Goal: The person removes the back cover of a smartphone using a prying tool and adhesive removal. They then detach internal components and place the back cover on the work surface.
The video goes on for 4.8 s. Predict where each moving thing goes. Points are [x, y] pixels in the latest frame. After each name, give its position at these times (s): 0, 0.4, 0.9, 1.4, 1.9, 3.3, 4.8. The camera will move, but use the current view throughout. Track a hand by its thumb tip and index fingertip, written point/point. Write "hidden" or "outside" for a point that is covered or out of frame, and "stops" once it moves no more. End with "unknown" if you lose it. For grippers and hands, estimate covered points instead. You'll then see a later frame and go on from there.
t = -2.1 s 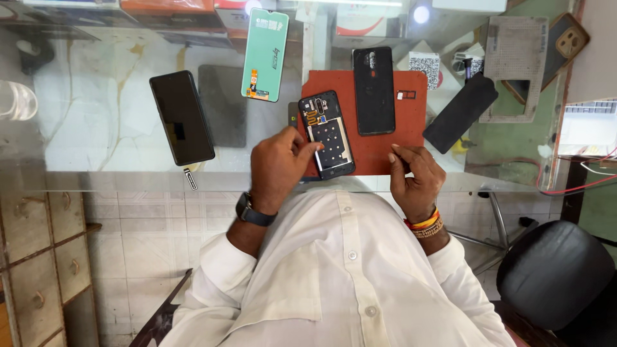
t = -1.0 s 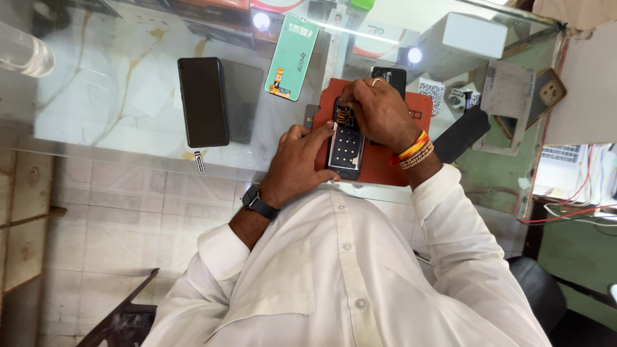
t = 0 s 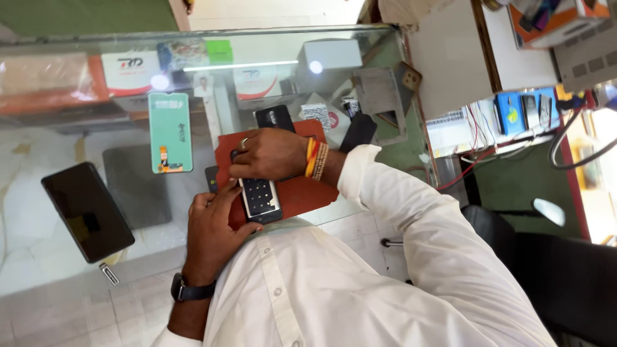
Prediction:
thin black flat sheet: [360, 131] [360, 131] [360, 131] [360, 131] [360, 131] [355, 145] [342, 168]
left hand: [261, 230]/[240, 185] [259, 231]/[238, 186] [233, 180]/[231, 176] [222, 190]/[218, 184] [219, 219]/[217, 216] [222, 216]/[218, 215] [236, 178]/[240, 169]
right hand: [241, 179]/[235, 171] [234, 142]/[227, 137] [294, 182]/[294, 179] [327, 178]/[327, 177] [405, 136]/[411, 123] [362, 181]/[363, 176] [311, 202]/[308, 197]

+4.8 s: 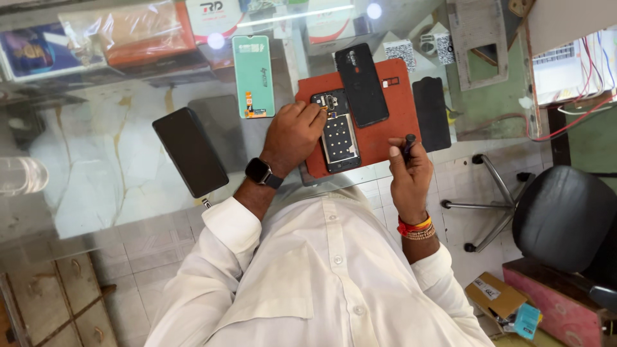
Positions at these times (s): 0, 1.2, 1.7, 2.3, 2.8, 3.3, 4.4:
small black screwdriver: [408, 147] [352, 119] [341, 125] [333, 124] [338, 115] [383, 103] [369, 102]
left hand: [319, 121]/[323, 111] [323, 128]/[316, 122] [320, 123]/[318, 124] [315, 118]/[315, 119] [315, 115]/[314, 108] [312, 119]/[310, 117] [318, 149]/[313, 147]
right hand: [394, 147]/[390, 142] [338, 123]/[336, 109] [338, 129]/[330, 109] [330, 121]/[323, 110] [333, 106]/[332, 103] [378, 93]/[375, 83] [361, 110]/[384, 76]

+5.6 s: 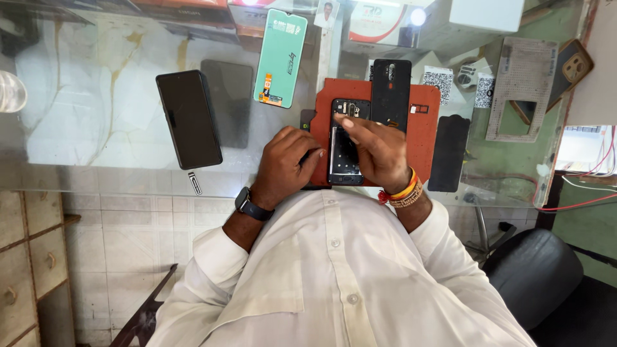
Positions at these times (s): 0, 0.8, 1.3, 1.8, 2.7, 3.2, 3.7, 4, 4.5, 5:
small black screwdriver: [353, 125] [357, 129] [361, 122] [360, 121] [356, 121] [345, 130] [343, 119] [342, 116] [344, 119] [348, 114]
right hand: [358, 131]/[350, 120] [350, 125]/[354, 106] [357, 130]/[362, 103] [356, 127]/[358, 100] [355, 122]/[371, 94] [337, 129]/[348, 109] [352, 117]/[339, 105] [347, 115]/[335, 100] [336, 127]/[341, 101] [345, 120]/[348, 90]

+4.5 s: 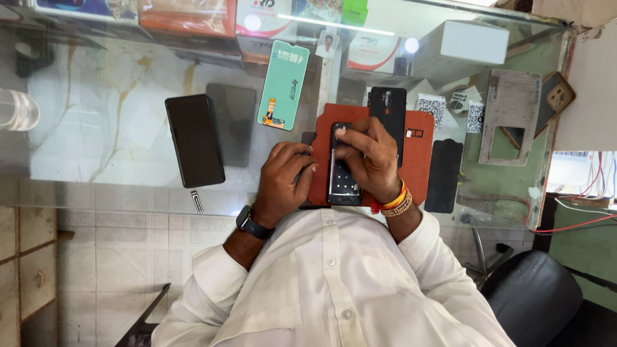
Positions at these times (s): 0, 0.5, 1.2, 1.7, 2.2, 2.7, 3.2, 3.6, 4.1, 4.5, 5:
small black screwdriver: [342, 144] [346, 139] [362, 124] [350, 128] [346, 128] [340, 127] [342, 123] [340, 126] [368, 118] [366, 124] [349, 130]
left hand: [313, 165]/[312, 161] [323, 175]/[322, 165] [340, 169]/[332, 104] [337, 163]/[325, 100] [322, 144]/[320, 101] [315, 144]/[321, 102] [315, 146]/[321, 104] [315, 147]/[323, 106] [316, 148]/[325, 108] stops
right hand: [335, 151]/[339, 127] [343, 144]/[346, 117] [358, 128]/[372, 99] [342, 128]/[355, 106] [343, 122]/[339, 103] [336, 127]/[333, 103] [340, 124]/[335, 100] [337, 124]/[338, 101] [368, 120]/[380, 91] [364, 128]/[379, 100] [345, 130]/[350, 114]

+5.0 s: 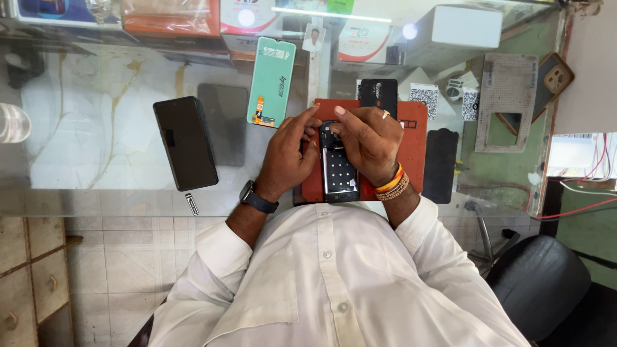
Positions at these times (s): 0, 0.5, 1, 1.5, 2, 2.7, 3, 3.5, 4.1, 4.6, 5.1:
opened smartphone with exposed internals: [338, 162] [338, 161] [340, 161] [340, 161] [339, 160] [339, 161] [339, 162] [340, 161] [340, 162] [340, 160] [337, 147]
small black screwdriver: [338, 123] [339, 123] [337, 124] [340, 116] [344, 117] [372, 125] [364, 130] [357, 136] [352, 138] [348, 129] [352, 115]
left hand: [311, 144]/[317, 104] [314, 144]/[317, 103] [313, 142]/[316, 100] [313, 143]/[315, 101] [314, 143]/[317, 103] [317, 145]/[320, 108] [316, 145]/[320, 108] [317, 146]/[320, 108] [335, 166]/[333, 122] [340, 200]/[344, 178] [339, 189]/[331, 165]
right hand: [335, 124]/[338, 108] [339, 120]/[333, 104] [334, 122]/[330, 102] [340, 121]/[338, 93] [339, 122]/[337, 95] [370, 129]/[386, 100] [358, 133]/[368, 109] [350, 136]/[351, 115] [343, 138]/[347, 115] [346, 134]/[346, 112] [352, 117]/[352, 93]

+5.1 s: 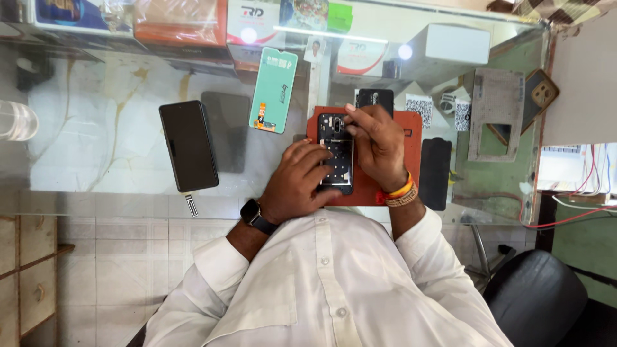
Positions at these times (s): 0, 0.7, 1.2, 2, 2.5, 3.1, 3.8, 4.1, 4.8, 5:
small black screwdriver: [351, 122] [365, 114] [365, 117] [359, 115] [356, 119] [358, 115] [362, 112] [361, 115] [363, 119] [364, 119]
left hand: [337, 195]/[330, 171] [327, 168]/[320, 155] [328, 169]/[320, 156] [326, 167]/[320, 155] [327, 168]/[320, 155] [327, 167]/[320, 155] [326, 167]/[318, 155] [327, 168]/[319, 158] [331, 116]/[333, 109] [339, 119]/[342, 114]
right hand: [351, 124]/[351, 101] [363, 117]/[370, 91] [361, 118]/[371, 93] [355, 114]/[356, 100] [355, 117]/[354, 102] [349, 118]/[352, 95] [355, 116]/[353, 89] [355, 116]/[353, 88] [354, 123]/[356, 92] [360, 121]/[360, 96]

